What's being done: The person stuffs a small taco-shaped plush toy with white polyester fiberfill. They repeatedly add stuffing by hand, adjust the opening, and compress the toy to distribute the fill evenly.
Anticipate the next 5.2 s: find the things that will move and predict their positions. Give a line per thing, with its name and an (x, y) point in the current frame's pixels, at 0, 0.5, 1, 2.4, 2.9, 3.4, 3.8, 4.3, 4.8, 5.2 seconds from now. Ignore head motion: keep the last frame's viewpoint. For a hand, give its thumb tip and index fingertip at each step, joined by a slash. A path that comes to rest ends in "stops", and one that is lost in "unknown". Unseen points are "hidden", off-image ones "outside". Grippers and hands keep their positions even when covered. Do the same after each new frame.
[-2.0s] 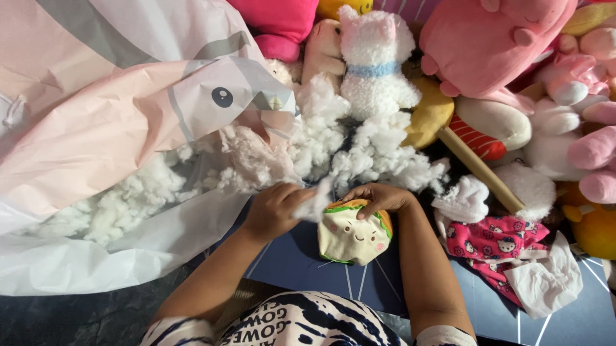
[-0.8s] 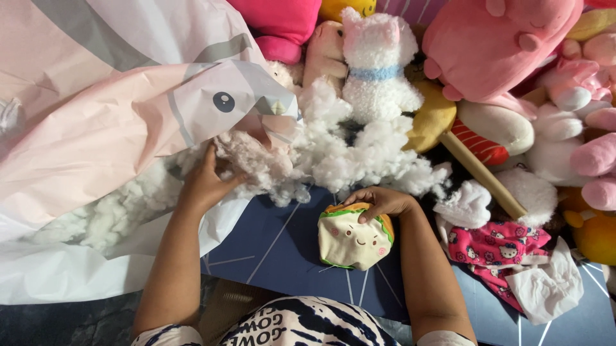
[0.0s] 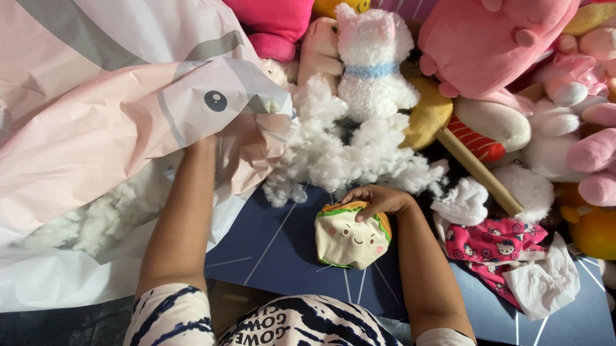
taco-shaped plush toy: (352, 236) (352, 236) (355, 237) (374, 229) (366, 226) (363, 230) (360, 234) (363, 237) (364, 232) (362, 231)
white polyester fiberfill clump: (342, 156) (342, 156) (342, 156) (342, 156) (342, 156) (356, 160) (352, 155) (356, 159) (358, 153) (358, 153)
left hand: (220, 140)/(215, 137) (224, 143)/(213, 132) (300, 196)/(307, 181) (353, 226)/(352, 219) (348, 215)/(355, 211) (346, 206)/(358, 204) (350, 215)/(353, 216) (348, 214)/(352, 216) (349, 212)/(355, 212) (350, 212)/(357, 207)
right hand: (358, 225)/(340, 207) (358, 223)/(340, 205) (361, 222)/(345, 203) (374, 194)/(378, 171) (387, 169)/(375, 151) (375, 193)/(373, 162) (359, 217)/(357, 218) (363, 207)/(351, 204) (405, 199)/(406, 182) (425, 187)/(438, 156)

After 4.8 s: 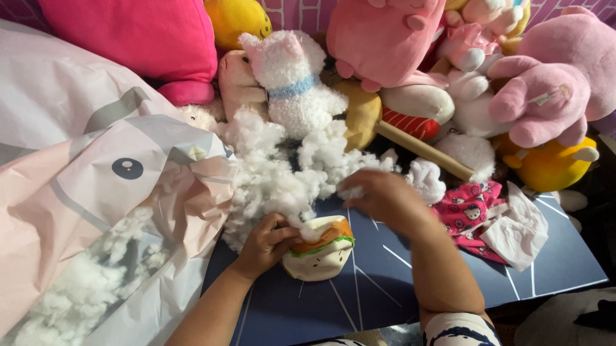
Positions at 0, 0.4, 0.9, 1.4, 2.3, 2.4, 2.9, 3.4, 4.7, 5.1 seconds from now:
taco-shaped plush toy: (319, 250) (316, 250) (314, 248) (315, 249) (305, 254) (306, 255) (310, 246) (319, 263) (315, 236) (307, 249)
left hand: (298, 236)/(304, 233) (299, 235)/(305, 228) (297, 232)/(305, 225) (296, 232)/(305, 226) (284, 222)/(285, 219) (285, 219)/(287, 219) (293, 236)/(285, 242) (303, 238)/(287, 250) (295, 236)/(306, 234) (292, 235)/(300, 233)
right hand: (344, 206)/(341, 188) (365, 185)/(367, 153) (345, 165)/(336, 162) (314, 207)/(302, 203) (302, 238)/(300, 236) (309, 234)/(300, 236) (304, 230)/(292, 203) (300, 242)/(294, 216) (347, 163)/(339, 157) (302, 233)/(283, 223)

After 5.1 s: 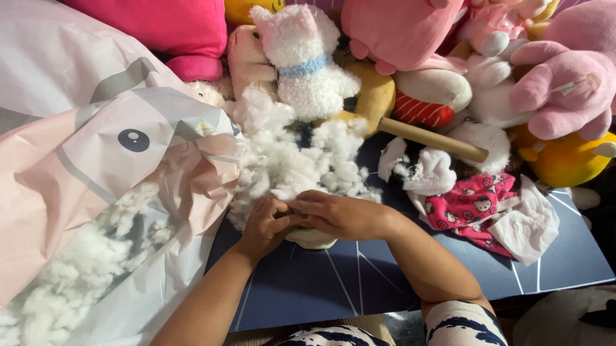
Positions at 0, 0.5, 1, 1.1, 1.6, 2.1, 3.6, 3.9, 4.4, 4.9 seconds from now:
taco-shaped plush toy: (314, 234) (315, 234) (317, 235) (318, 236) (319, 239) (316, 245) (318, 226) (319, 221) (320, 222) (318, 227)
left hand: (300, 220)/(308, 218) (304, 221)/(302, 222) (301, 223)/(299, 221) (305, 229)/(303, 227) (306, 231)/(307, 228) (310, 232)/(312, 231) (305, 211)/(296, 198) (299, 211)/(298, 203) (292, 207)/(298, 206) (293, 205)/(287, 197)
right hand: (311, 217)/(291, 207) (292, 221)/(296, 185) (314, 216)/(296, 212) (316, 225)/(300, 227) (303, 220)/(296, 215) (303, 239)/(295, 216) (323, 201)/(315, 189) (342, 213)/(337, 184) (359, 208)/(345, 182) (317, 194)/(310, 184)

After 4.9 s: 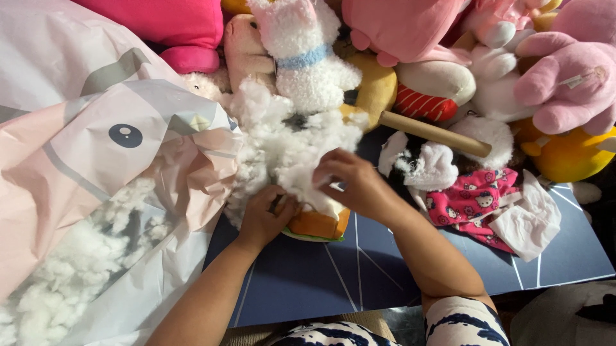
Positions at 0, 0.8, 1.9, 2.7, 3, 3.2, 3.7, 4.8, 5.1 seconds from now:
taco-shaped plush toy: (317, 222) (308, 222) (313, 221) (303, 224) (300, 222) (292, 224) (303, 224) stops
left hand: (291, 199)/(286, 191) (287, 197)/(283, 202) (285, 197)/(283, 201) (288, 195)/(280, 203) (278, 191)/(273, 199) (279, 192)/(274, 198) (287, 196)/(281, 206) (284, 194)/(277, 204) (278, 190)/(272, 201)
right hand: (316, 189)/(309, 178) (301, 203)/(301, 199) (314, 193)/(306, 181) (305, 210)/(304, 207) (306, 204)/(294, 193) (291, 218)/(287, 208) (306, 204)/(308, 208) (287, 247)/(294, 220) (298, 238)/(296, 201)

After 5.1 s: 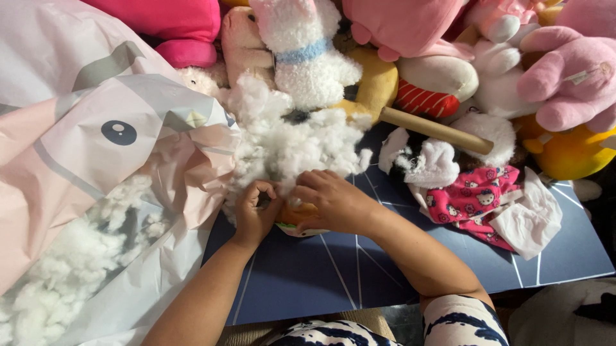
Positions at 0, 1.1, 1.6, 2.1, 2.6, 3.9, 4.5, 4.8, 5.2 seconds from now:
taco-shaped plush toy: (300, 217) (313, 213) (314, 213) (314, 213) (308, 222) (301, 222) (302, 222) (299, 220) (303, 215)
right hand: (299, 235)/(296, 197) (380, 154)/(384, 144) (368, 162)/(367, 146) (338, 170)/(330, 158) (298, 212)/(284, 199) (300, 218)/(291, 208) (307, 215)/(292, 207) (301, 217)/(285, 202) (297, 219)/(291, 220)

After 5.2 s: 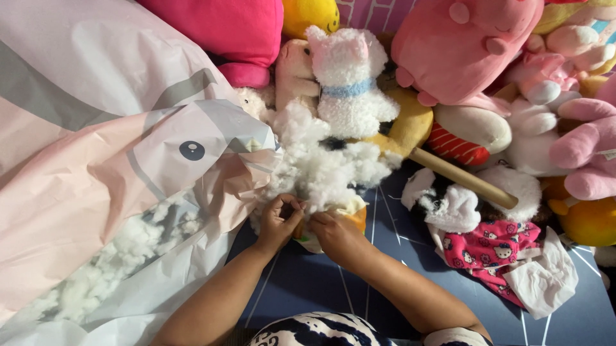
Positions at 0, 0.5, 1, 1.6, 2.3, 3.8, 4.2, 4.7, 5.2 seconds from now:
taco-shaped plush toy: (323, 227) (323, 226) (322, 230) (319, 231) (317, 228) (315, 233) (316, 235) (317, 235) (335, 237)
left hand: (303, 205)/(297, 210) (305, 205)/(294, 210) (307, 206)/(298, 210) (301, 202)/(290, 204) (301, 204)/(291, 203) (303, 205)/(291, 206) (303, 209)/(302, 208) (305, 207)/(307, 203) (315, 236)/(320, 212)
right hand: (317, 230)/(311, 230) (316, 239)/(312, 230) (311, 253)/(312, 224) (327, 222)/(321, 217) (295, 250)/(308, 229) (302, 268)/(307, 239) (310, 248)/(303, 220) (313, 257)/(308, 227) (347, 244)/(322, 227)

